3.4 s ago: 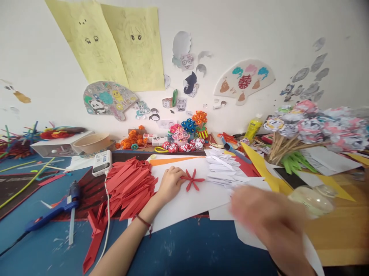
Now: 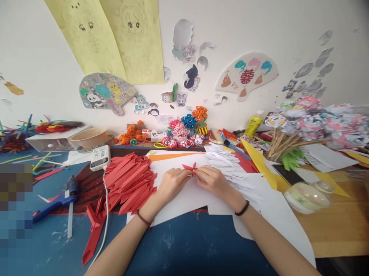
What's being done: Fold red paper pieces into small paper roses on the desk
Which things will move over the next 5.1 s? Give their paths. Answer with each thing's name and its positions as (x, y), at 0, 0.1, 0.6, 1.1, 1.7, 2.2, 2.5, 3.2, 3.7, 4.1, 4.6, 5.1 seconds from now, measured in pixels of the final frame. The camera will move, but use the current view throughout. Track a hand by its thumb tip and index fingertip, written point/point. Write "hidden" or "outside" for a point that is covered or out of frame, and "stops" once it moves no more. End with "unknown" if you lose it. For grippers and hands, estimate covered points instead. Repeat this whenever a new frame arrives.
left hand: (191, 177)/(192, 174) (191, 177)/(192, 174) (191, 178)/(193, 175) (191, 179)/(192, 180) (192, 181)/(193, 183) (195, 183)/(193, 186) (194, 183)/(192, 188) (197, 183)/(194, 187) (196, 182)/(194, 187) (196, 182)/(199, 183) (194, 179)/(196, 180) (193, 178)/(195, 180)
right hand: (198, 175)/(193, 173) (199, 175)/(193, 173) (199, 176)/(193, 173) (197, 176)/(194, 177) (198, 181)/(196, 183) (199, 180)/(196, 182) (199, 181)/(197, 184) (200, 180)/(196, 184) (202, 178)/(197, 183) (202, 177)/(197, 182) (201, 179)/(196, 180) (200, 178)/(197, 178)

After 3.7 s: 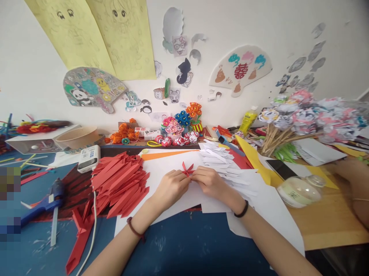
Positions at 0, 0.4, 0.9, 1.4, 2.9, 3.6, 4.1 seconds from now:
left hand: (189, 181)/(187, 186) (188, 181)/(192, 182) (186, 178)/(189, 179) (185, 177)/(188, 179) (186, 180)/(192, 181) (186, 174)/(186, 176) (190, 175)/(188, 179)
right hand: (195, 177)/(190, 182) (195, 176)/(190, 181) (194, 177)/(189, 179) (192, 177)/(189, 177) (196, 175)/(192, 182) (193, 176)/(195, 177) (193, 177)/(196, 183)

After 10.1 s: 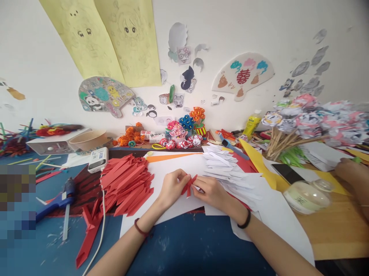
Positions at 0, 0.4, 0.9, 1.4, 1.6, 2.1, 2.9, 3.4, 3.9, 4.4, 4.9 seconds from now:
red folded paper flower: (189, 184) (188, 184) (187, 184) (187, 181) (188, 180) (192, 175) stops
left hand: (190, 174)/(188, 182) (190, 174)/(187, 181) (189, 180)/(185, 182) (183, 177)/(184, 183) (188, 177)/(188, 181) (193, 182)/(192, 175) (188, 182)/(194, 178) (187, 182)/(195, 179) (187, 183)/(195, 180) (186, 183)/(195, 180) (189, 184)/(197, 181)
right hand: (194, 185)/(195, 191) (195, 185)/(197, 192) (194, 186)/(194, 191) (193, 186)/(195, 191) (194, 185)/(195, 190) (197, 175)/(197, 179) (197, 178)/(197, 177) (196, 182)/(195, 178) (197, 184)/(196, 179) (196, 186)/(195, 180) (198, 185)/(195, 182)

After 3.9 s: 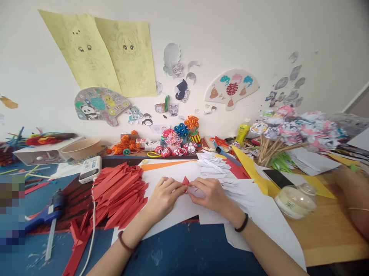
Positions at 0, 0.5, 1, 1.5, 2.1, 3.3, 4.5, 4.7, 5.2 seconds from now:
left hand: (181, 190)/(189, 187) (180, 190)/(189, 187) (183, 192)/(191, 188) (186, 192)/(191, 186) (185, 194)/(184, 196) (186, 198)/(184, 200) (187, 196)/(185, 199) (186, 197)/(188, 197) (189, 202)/(186, 206)
right hand: (191, 191)/(190, 186) (190, 193)/(189, 187) (192, 192)/(190, 189) (194, 191)/(193, 193) (192, 192)/(188, 193) (193, 194)/(194, 202) (193, 193)/(196, 201) (193, 194)/(196, 201) (191, 195)/(195, 204)

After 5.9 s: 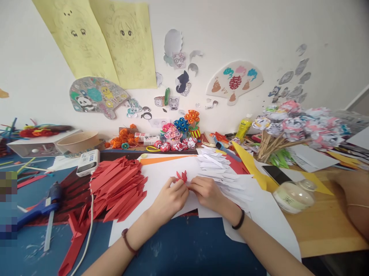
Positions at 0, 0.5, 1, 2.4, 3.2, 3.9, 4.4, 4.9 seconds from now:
left hand: (186, 190)/(183, 196) (186, 190)/(187, 185) (187, 191)/(184, 194) (184, 182)/(184, 185) (185, 180)/(186, 186) (182, 176)/(183, 184) (184, 179)/(184, 184) (185, 182)/(184, 187)

